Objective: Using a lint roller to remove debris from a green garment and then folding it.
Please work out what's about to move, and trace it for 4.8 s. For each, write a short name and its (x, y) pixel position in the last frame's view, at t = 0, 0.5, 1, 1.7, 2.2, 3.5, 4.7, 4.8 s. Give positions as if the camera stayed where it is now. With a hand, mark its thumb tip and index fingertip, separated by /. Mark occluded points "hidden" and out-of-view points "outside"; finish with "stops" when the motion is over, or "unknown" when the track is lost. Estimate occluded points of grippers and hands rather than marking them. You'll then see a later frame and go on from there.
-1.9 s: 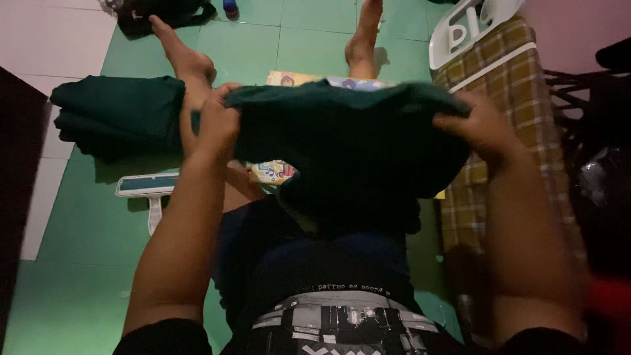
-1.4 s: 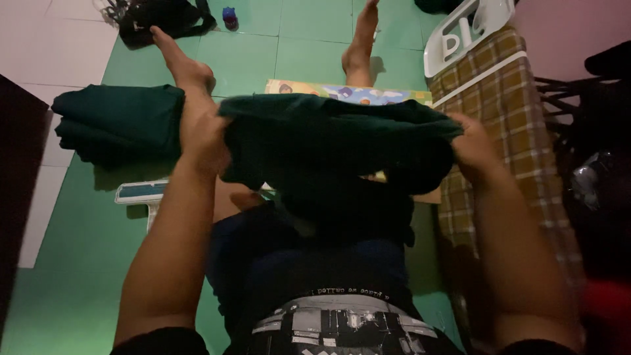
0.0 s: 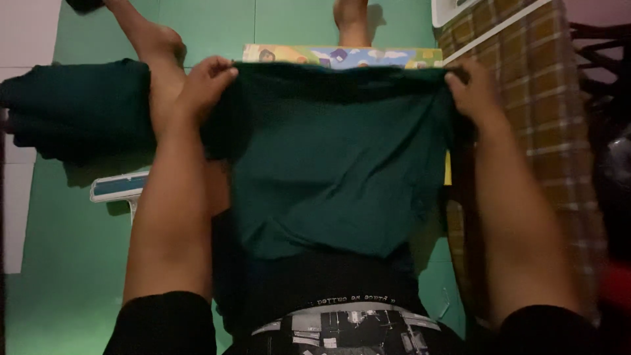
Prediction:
dark green T-shirt: (335, 158) (339, 150) (337, 150) (341, 149) (341, 144) (338, 138) (348, 147) (349, 142)
left hand: (236, 72)/(233, 65) (265, 83)/(261, 79) (293, 159)/(290, 129) (275, 217)/(260, 206) (218, 188)/(209, 171) (241, 176)/(236, 175) (253, 59)/(255, 49) (264, 58)/(266, 51)
right hand: (444, 75)/(448, 67) (423, 86)/(427, 84) (436, 145)/(454, 132) (445, 175)/(439, 181) (489, 149)/(489, 127) (422, 153)/(438, 139) (426, 65)/(428, 61) (430, 61)/(435, 42)

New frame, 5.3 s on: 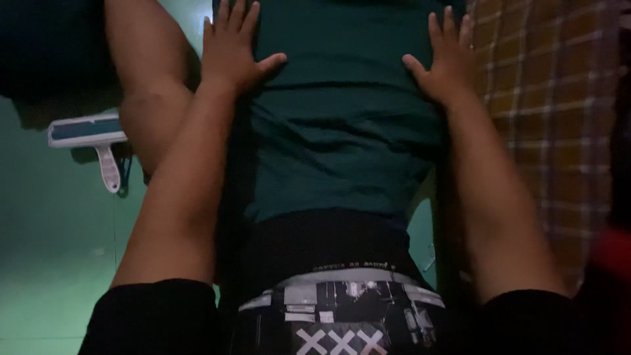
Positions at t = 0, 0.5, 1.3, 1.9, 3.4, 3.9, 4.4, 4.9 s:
dark green T-shirt: (340, 94) (339, 93) (345, 85) (334, 81) (328, 94) stops
white lint roller: (96, 138) (96, 138) (96, 138) (96, 138) (52, 142) outside outside (379, 22)
left hand: (281, 55)/(256, 1) (280, 22)/outside (284, 18)/outside (301, 11)/outside (68, 169)/(66, 171) (138, 53)/(146, 37) (361, 28)/(369, 4) (331, 40)/(329, 14)
right hand: (407, 57)/(434, 13) (408, 35)/(434, 4) (400, 22)/outside (412, 15)/outside (375, 53)/(382, 15) (372, 51)/outside (376, 23)/(370, 28) (440, 4)/(424, 16)

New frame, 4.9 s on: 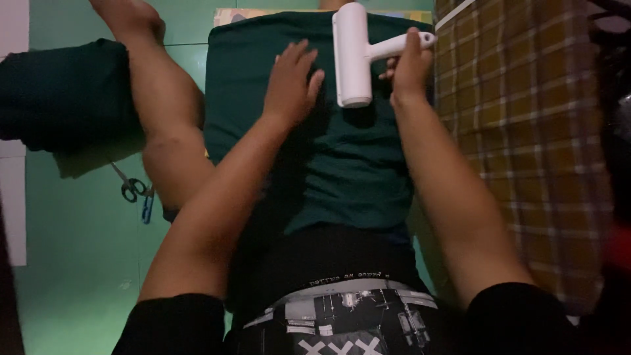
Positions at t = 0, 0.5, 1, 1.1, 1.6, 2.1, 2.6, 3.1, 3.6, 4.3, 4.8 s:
white lint roller: (363, 53) (407, 53) (369, 46) (367, 46) (401, 41) (437, 69) (375, 83) (446, 76) (436, 83) (430, 30) (404, 47)
left hand: (320, 74)/(316, 52) (324, 66)/(301, 29) (328, 46)/(329, 20) (330, 48)/(326, 20) (326, 57)/(314, 24) (297, 64)/(282, 30) (327, 92)/(317, 60) (316, 95)/(300, 60) stops
right hand: (414, 32)/(403, 44) (439, 30)/(448, 33) (405, 24)/(407, 31) (399, 22)/(404, 30) (437, 23)/(451, 29) (474, 47)/(475, 60) (404, 61)/(406, 67) (491, 62)/(501, 70) (470, 62)/(477, 71) (462, 1)/(474, 10) (436, 16)/(446, 21)

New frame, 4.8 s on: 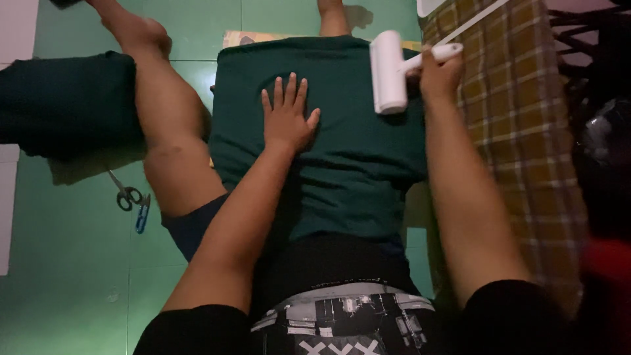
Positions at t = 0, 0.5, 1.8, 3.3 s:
white lint roller: (397, 71) (351, 91) (360, 105) (356, 114)
right hand: (426, 45)/(435, 50) (371, 70)/(376, 75) (383, 88)/(393, 92) (375, 99)/(377, 103)

